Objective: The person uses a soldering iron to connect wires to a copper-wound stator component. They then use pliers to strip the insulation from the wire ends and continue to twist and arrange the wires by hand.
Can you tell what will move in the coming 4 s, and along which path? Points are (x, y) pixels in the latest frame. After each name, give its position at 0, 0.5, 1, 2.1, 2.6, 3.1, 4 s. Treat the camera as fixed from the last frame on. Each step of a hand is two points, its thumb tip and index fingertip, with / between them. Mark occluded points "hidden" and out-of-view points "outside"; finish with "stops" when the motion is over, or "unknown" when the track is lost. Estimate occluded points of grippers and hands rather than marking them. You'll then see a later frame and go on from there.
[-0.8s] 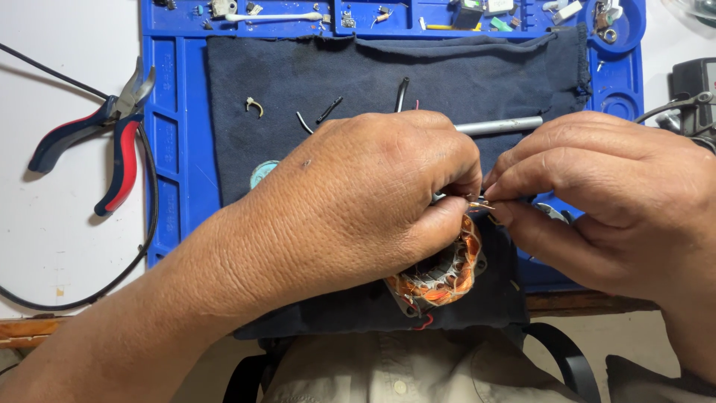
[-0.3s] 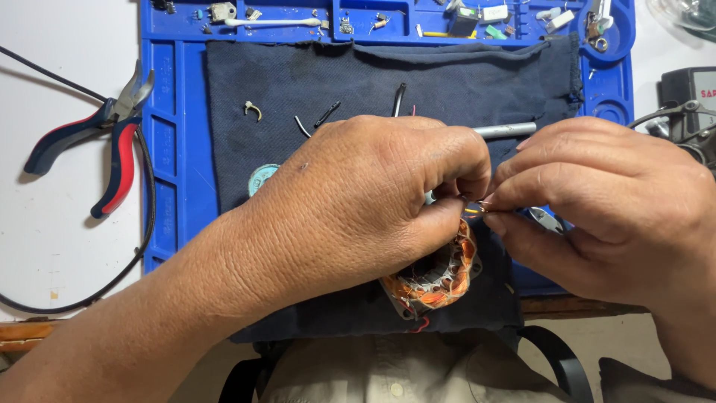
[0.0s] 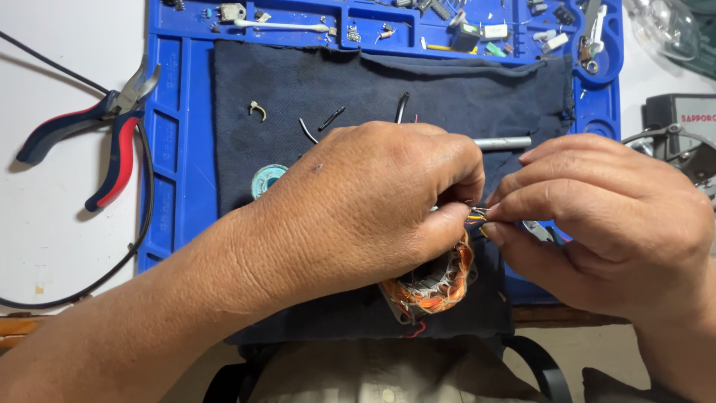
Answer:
black-sleeved bundle of thin colored wires: (478, 216) (480, 217) (486, 217) (490, 212) (487, 213) (493, 217) (489, 213)
left hand: (455, 209)/(458, 204) (468, 212)/(470, 198) (459, 205)/(466, 198) (459, 204)/(461, 195) (475, 209)/(463, 199) (477, 209)/(467, 198) (471, 205)/(464, 190)
right hand: (480, 220)/(503, 216) (483, 213)/(505, 214) (492, 225)/(523, 205) (519, 194)/(525, 177) (485, 200)/(503, 201) (503, 206)/(514, 225) (488, 203)/(505, 189)

